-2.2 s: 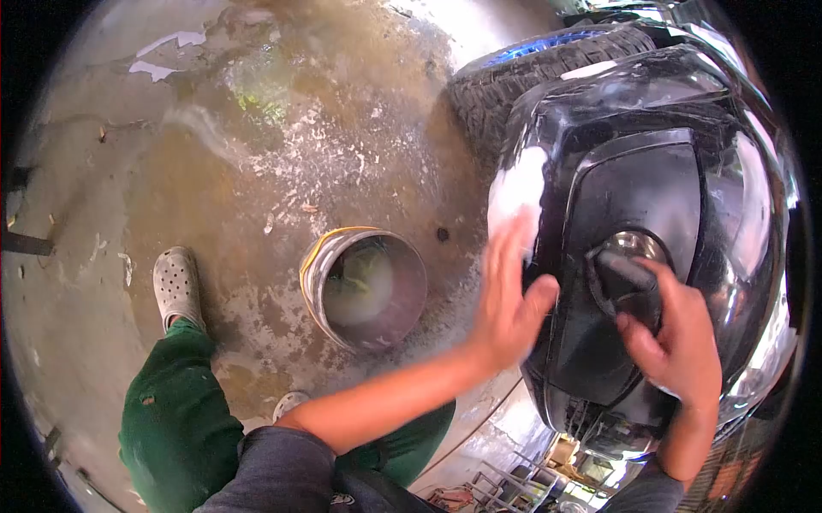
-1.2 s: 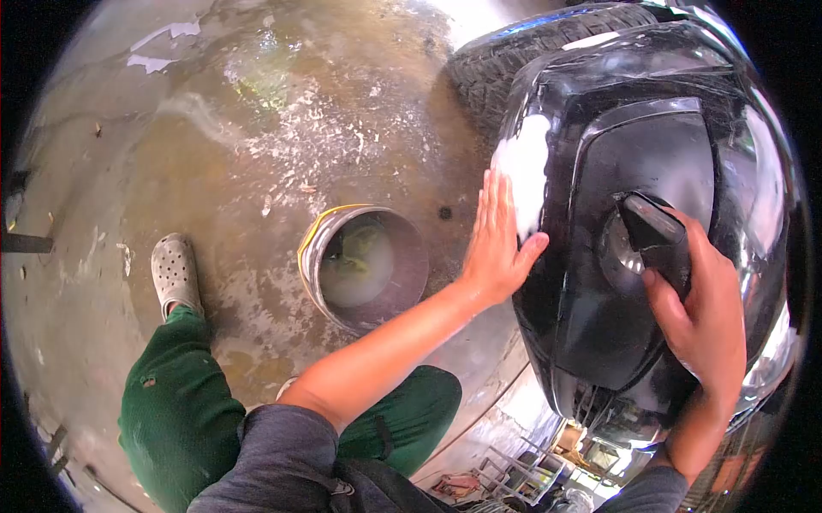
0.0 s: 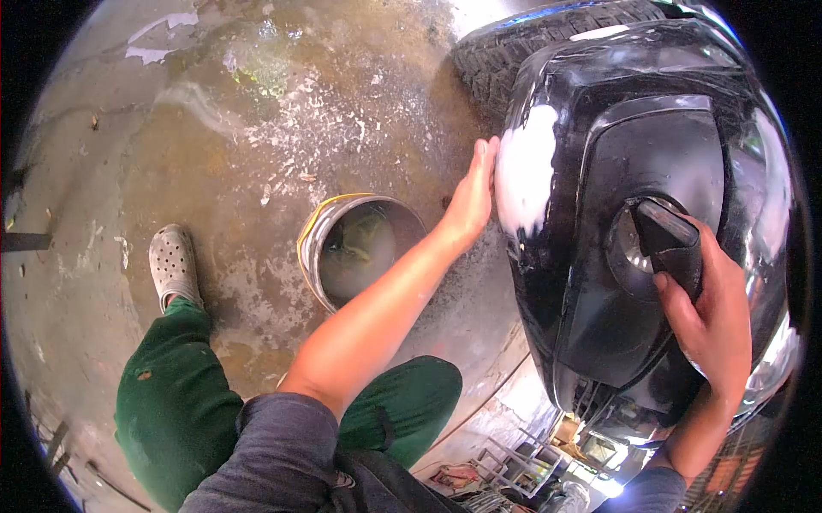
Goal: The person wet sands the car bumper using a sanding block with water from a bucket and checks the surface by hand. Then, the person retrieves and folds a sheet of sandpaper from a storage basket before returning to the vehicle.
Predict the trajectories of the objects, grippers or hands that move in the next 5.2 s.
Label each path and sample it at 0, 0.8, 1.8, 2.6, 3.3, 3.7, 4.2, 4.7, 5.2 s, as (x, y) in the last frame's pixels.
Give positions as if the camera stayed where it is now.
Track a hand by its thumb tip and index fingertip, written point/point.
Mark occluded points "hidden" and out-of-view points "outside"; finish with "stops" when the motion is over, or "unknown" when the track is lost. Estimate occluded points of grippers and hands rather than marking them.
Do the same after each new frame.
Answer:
black sanding block: (668, 244) (667, 249) (680, 252) (648, 257) (647, 260) (652, 261) (643, 269) (496, 268) (422, 268)
left hand: (479, 140)/(498, 141) (499, 169)/(502, 143) (462, 134)/(500, 133) (550, 126)/(527, 91) (546, 216)/(555, 153) (551, 192)/(567, 132) (512, 202)/(509, 162) (358, 252)/(357, 242) (386, 240)/(407, 231)
right hand: (672, 281)/(677, 218) (673, 287)/(674, 225) (677, 289)/(678, 229) (661, 296)/(661, 233) (660, 306)/(663, 244) (667, 307)/(666, 245) (655, 308)/(662, 256) (376, 255)/(378, 245) (432, 274)/(436, 256)

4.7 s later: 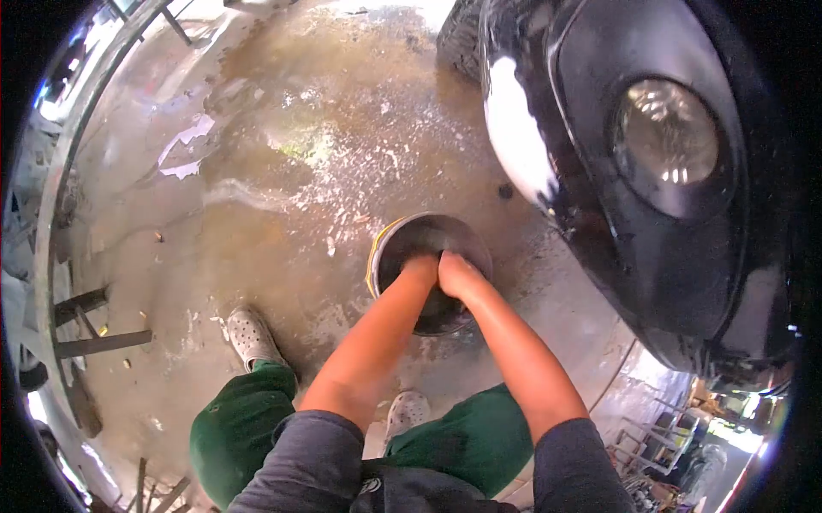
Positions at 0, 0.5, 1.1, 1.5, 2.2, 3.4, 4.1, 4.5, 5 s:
black sanding block: (517, 246) (475, 267) (543, 334) (526, 306) (508, 180) (480, 55) (480, 64) (477, 261) (484, 199)
left hand: (430, 269)/(428, 260) (436, 251)/(455, 236) (546, 315)/(541, 307) (530, 284)/(526, 273) (488, 109)/(506, 124) (495, 110)/(508, 116) (504, 116)/(516, 125) (510, 58)/(476, 80) (535, 92)/(474, 84)
right hand: (443, 267)/(444, 257) (484, 270)/(487, 251) (570, 335)/(562, 328) (528, 290)/(534, 280) (497, 195)/(519, 193) (481, 71)/(490, 55) (481, 77)/(492, 63) (473, 280)/(490, 268) (404, 297)/(414, 297)

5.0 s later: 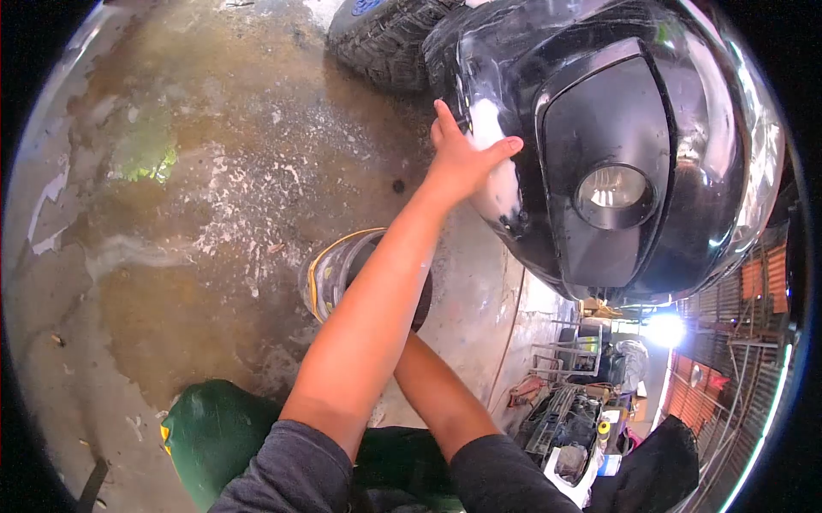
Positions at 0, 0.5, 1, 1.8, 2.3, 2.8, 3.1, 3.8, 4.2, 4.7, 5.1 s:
black sanding block: (483, 237) (508, 177) (487, 134) (484, 144) (474, 301) (455, 307) (461, 316) (453, 320) (444, 320) (441, 289) (426, 280)
left hand: (522, 144)/(431, 109) (479, 142)/(437, 115) (470, 143)/(436, 118) (472, 143)/(437, 120) (515, 142)/(431, 110) (528, 193)/(449, 131) (512, 225)/(462, 149) (505, 216)/(453, 176) (474, 285)/(470, 284) (344, 286)/(344, 265) (330, 314)/(327, 299)
right hand: (349, 317)/(355, 313) (506, 191)/(529, 191) (484, 137)/(501, 130) (486, 157)/(499, 144) (472, 311)/(485, 305) (453, 318)/(464, 311) (457, 326)/(467, 319) (453, 324)/(459, 312) (446, 323)/(448, 307) (442, 287)/(444, 285) (428, 286)/(432, 267)

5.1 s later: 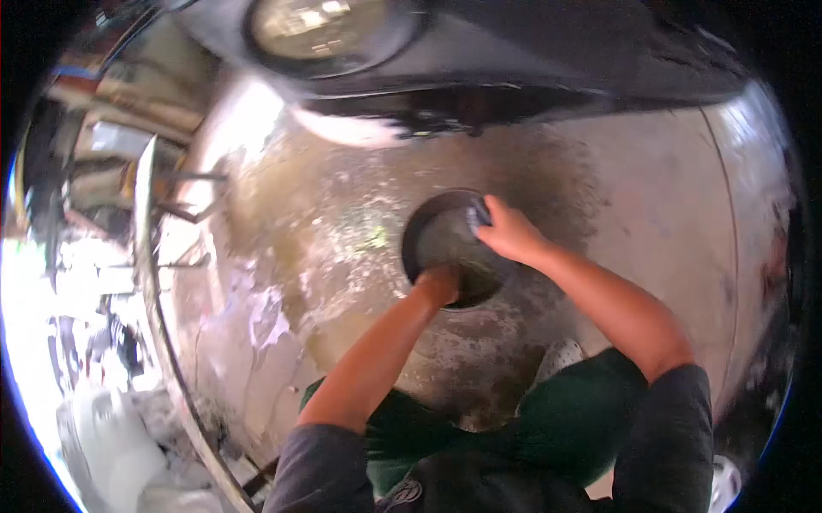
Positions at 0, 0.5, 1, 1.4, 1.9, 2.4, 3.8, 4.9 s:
black sanding block: (480, 218) (490, 208) (372, 218) (349, 236) (363, 237) (369, 229) (398, 239) (398, 281)
small black sandpaper piece: hidden (433, 244) (389, 190) (365, 214) (382, 235) (345, 253) (350, 255) (354, 252)
left hand: (452, 289)/(451, 277) (438, 241)/(437, 228) (373, 211)/(374, 205) (338, 228)/(333, 213) (370, 232)/(350, 219) (376, 234)/(349, 208) (426, 238)/(400, 214) (409, 234)/(410, 229)
right hand: (480, 224)/(485, 200) (480, 200)/(491, 189) (439, 229)/(438, 224) (462, 257)/(465, 249) (474, 253)/(478, 247) (450, 249)/(451, 234) (458, 211)/(463, 200) (425, 224)/(433, 224)

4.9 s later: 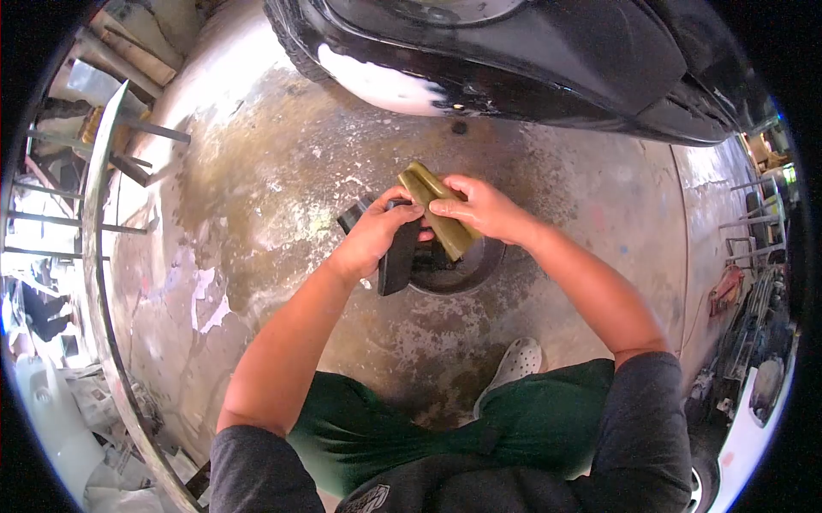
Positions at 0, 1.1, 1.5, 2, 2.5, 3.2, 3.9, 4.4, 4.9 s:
black sanding block: (398, 254) (371, 253) (380, 206) (360, 215) (371, 216) (376, 209) (363, 248) (401, 251) hidden
yellow-backed sandpaper sheet: (439, 212) (450, 192) (448, 259) stops
dark sandpaper sheet with yellow back: hidden hidden hidden hidden hidden (430, 215) (423, 194) (458, 191) (500, 176)
left hand: (418, 205)/(418, 201) (391, 206)/(390, 205) (398, 210)/(391, 207) (374, 216)/(365, 209) (382, 219)/(373, 208) (394, 212)/(385, 193) (387, 190)/(385, 194) (398, 188)/(402, 190) (378, 183)/(378, 199)
right hand: (435, 198)/(437, 201) (494, 170)/(485, 166) (428, 210)/(442, 214) (408, 247)/(410, 237) (423, 220)/(423, 219) (441, 211)/(441, 190) (452, 175)/(454, 170) (485, 174)/(475, 170) (513, 175)/(511, 176)

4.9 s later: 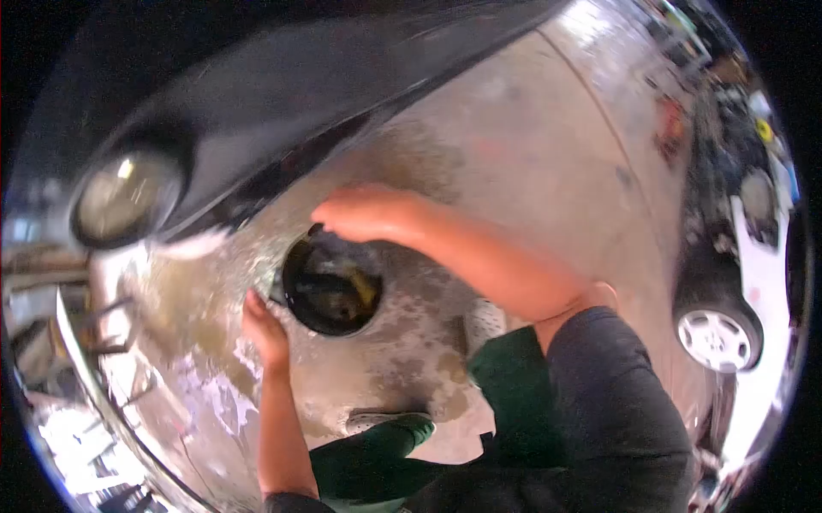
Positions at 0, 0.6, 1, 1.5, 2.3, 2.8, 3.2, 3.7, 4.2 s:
dark sandpaper sheet with yellow back: (321, 235) (633, 380) (680, 489) outside outside outside hidden hidden hidden
left hand: (252, 292)/(263, 299) outside unknown
right hand: (330, 227)/(333, 224) (637, 390)/(632, 382) (679, 502)/(682, 484) outside outside outside unknown

